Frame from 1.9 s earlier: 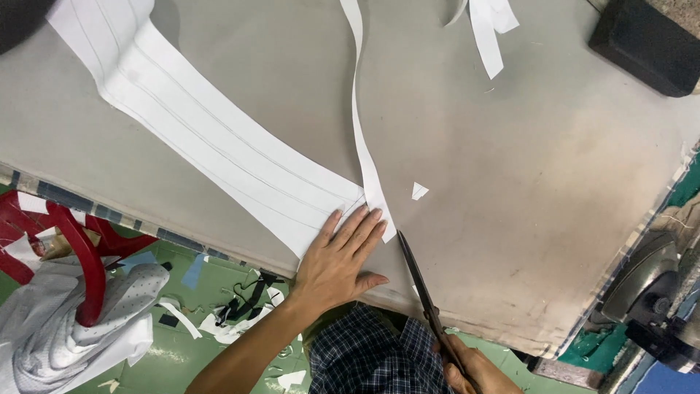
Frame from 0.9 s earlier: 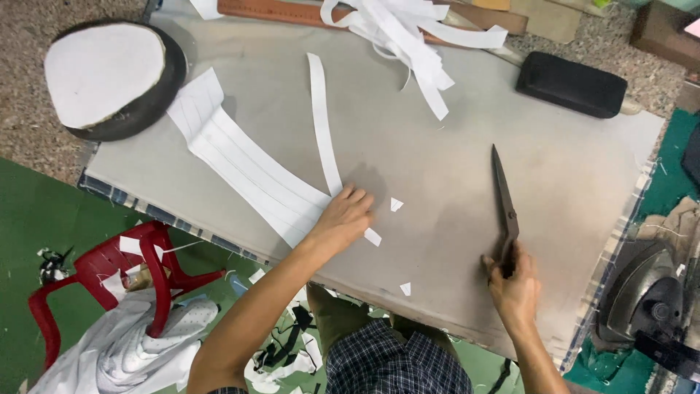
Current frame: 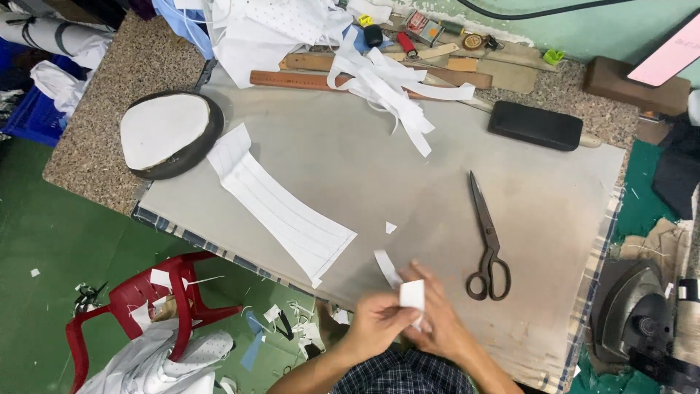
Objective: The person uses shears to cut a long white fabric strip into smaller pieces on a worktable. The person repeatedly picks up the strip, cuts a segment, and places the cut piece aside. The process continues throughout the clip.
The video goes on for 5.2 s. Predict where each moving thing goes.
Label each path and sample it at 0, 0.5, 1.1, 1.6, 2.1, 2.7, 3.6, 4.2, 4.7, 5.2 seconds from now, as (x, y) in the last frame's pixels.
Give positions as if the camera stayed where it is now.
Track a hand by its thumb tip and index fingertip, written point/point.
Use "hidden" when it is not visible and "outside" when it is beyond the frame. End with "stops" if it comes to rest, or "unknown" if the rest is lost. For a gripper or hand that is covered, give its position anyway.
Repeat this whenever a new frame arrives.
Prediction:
large dark metal shears: (489, 235) (489, 235) (489, 235) (489, 235) (489, 233) (479, 274) (422, 368) (433, 271) (426, 256) (427, 256)
narrow white fabric strip: (409, 293) (319, 249) (335, 223) (387, 232) (378, 233) stops
left hand: (421, 316)/(426, 313) (287, 197)/(282, 204) (376, 256)/(372, 256) (384, 244)/(370, 241) (404, 295)/(399, 256) (374, 295)/(389, 259) (379, 308)/(391, 269) stops
right hand: (400, 322)/(398, 281) (363, 300)/(372, 271) (405, 313)/(431, 292) (466, 314)/(474, 299) (481, 286)/(490, 266) (460, 309)/(484, 293) outside (408, 299)/(431, 300) (397, 281)/(429, 283) (396, 281)/(428, 282)

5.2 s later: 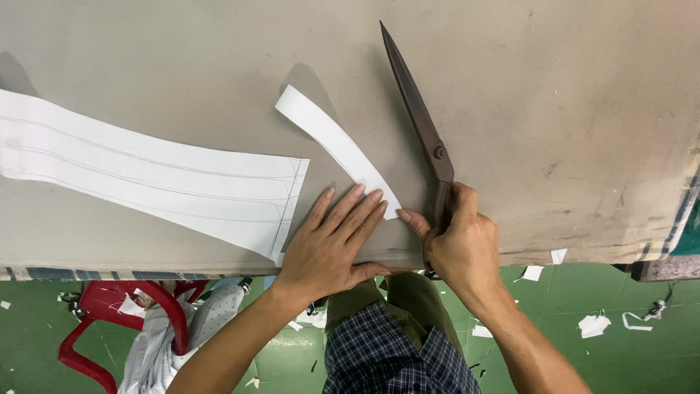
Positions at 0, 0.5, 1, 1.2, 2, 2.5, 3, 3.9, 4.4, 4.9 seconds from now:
large dark metal shears: (439, 154) (449, 156) (583, 281) (644, 292) hidden (641, 364) outside outside outside outside
narrow white fabric strip: (342, 148) (346, 148) (309, 165) (444, 295) outside hidden hidden hidden outside outside
left hand: (395, 274)/(389, 204) (392, 257)/(390, 207) (402, 214)/(384, 202) (482, 259)/(481, 234) outside unknown
right hand: (401, 215)/(451, 193) (417, 215)/(451, 198) (514, 325)/(532, 304) (547, 347)/(561, 314) outside outside/(561, 378) outside outside outside outside

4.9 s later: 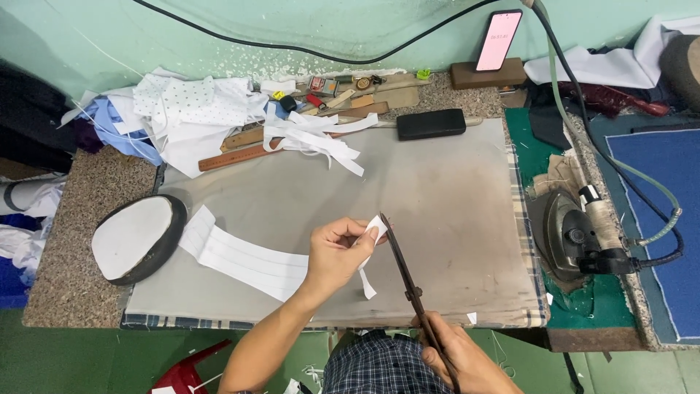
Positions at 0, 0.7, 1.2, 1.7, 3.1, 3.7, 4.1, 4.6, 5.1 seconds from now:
large dark metal shears: (413, 294) (418, 296) (418, 297) (398, 297) (400, 299) (456, 281) (415, 263) (399, 217) (399, 217)
narrow white fabric strip: (365, 256) (363, 258) (364, 259) (373, 244) (373, 252) (325, 262) (277, 221) (300, 257) (300, 255)
left hand: (375, 233)/(372, 244) (378, 232)/(374, 242) (378, 234)/(375, 244) (365, 233)/(370, 244) (367, 239)/(372, 250) (264, 243)/(273, 257) (254, 242)/(256, 240) (272, 269)/(281, 278) (258, 218)/(262, 228)
right hand: (420, 343)/(408, 328) (429, 341)/(417, 331) (429, 348)/(417, 336) (403, 346)/(388, 332) (403, 353)/(399, 332) (442, 323)/(449, 313) (406, 298)/(429, 289) (334, 262)/(338, 234) (382, 293)/(361, 281)

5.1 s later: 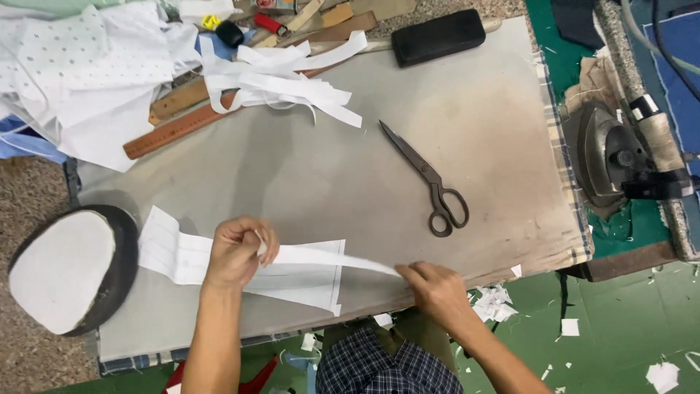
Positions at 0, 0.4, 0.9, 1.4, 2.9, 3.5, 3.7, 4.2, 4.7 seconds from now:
large dark metal shears: (430, 177) (430, 177) (430, 177) (430, 177) (428, 174) (575, 230) (594, 241) (635, 289) (544, 305)
narrow white fabric strip: (323, 258) (385, 246) (377, 248) (380, 249) (369, 247) (525, 298) (549, 280) (563, 343) (615, 319)
left hand: (256, 232)/(265, 242) (370, 245)/(364, 250) (424, 285)/(406, 260) (442, 295)/(418, 257) (409, 260)/(408, 236) (520, 275)/(516, 272) (580, 301)/(574, 291) (559, 301)/(551, 287) (609, 303)/(602, 328)
right hand: (425, 273)/(399, 266) (425, 274)/(432, 251) (451, 241)/(451, 224) (445, 264)/(440, 254) (459, 218)/(452, 192) (557, 309)/(544, 258) (546, 310)/(554, 263) (595, 366)/(567, 293) (544, 328)/(513, 323)

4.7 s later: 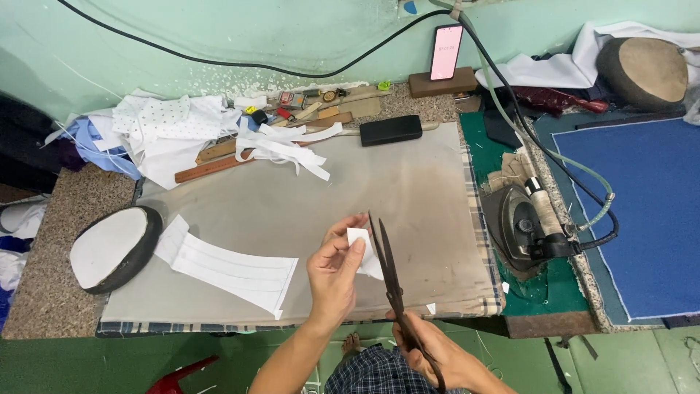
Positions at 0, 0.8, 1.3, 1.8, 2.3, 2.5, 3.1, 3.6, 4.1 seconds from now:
large dark metal shears: (395, 295) (396, 302) (401, 304) (401, 304) (402, 304) (402, 305) (405, 309) (393, 308) (394, 307)
narrow white fabric strip: (366, 254) (365, 260) (368, 261) (369, 262) (370, 262) (370, 262) (362, 265) (365, 270) (366, 269)
left hand: (361, 242)/(359, 258) (365, 247)/(363, 264) (368, 250)/(367, 265) (368, 251)/(368, 264) (369, 250)/(369, 264) (370, 251)/(370, 264) (358, 251)/(360, 250) (357, 257)/(358, 265) (358, 257)/(362, 267)
right hand: (403, 322)/(386, 320) (404, 350)/(390, 332) (404, 351)/(397, 331) (403, 353)/(399, 330) (404, 353)/(398, 332) (399, 350)/(401, 337) (408, 362)/(396, 337) (394, 358)/(389, 348) (392, 357)/(391, 347)

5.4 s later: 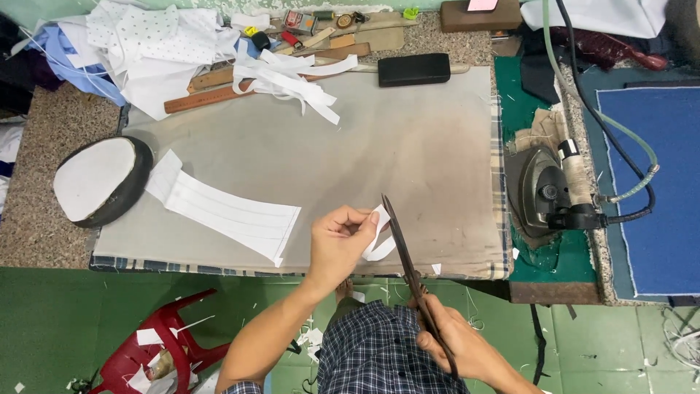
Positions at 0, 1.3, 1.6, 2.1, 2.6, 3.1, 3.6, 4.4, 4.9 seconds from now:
large dark metal shears: (412, 278) (435, 173) (426, 155) stops
narrow white fabric strip: (378, 232) (303, 221) (301, 208) (306, 211) (310, 218) stops
left hand: (376, 218)/(375, 226) (233, 194)/(243, 193) (269, 191)/(270, 188) (342, 226)/(338, 216) (351, 250)/(341, 224) (354, 253)/(340, 225) (356, 252)/(342, 225) (346, 250)/(325, 223) (360, 257)/(343, 228)
right hand: (413, 330)/(406, 314) (423, 205)/(443, 190) (426, 199)/(432, 180) (381, 219)/(378, 205) (362, 246)/(353, 231) stops

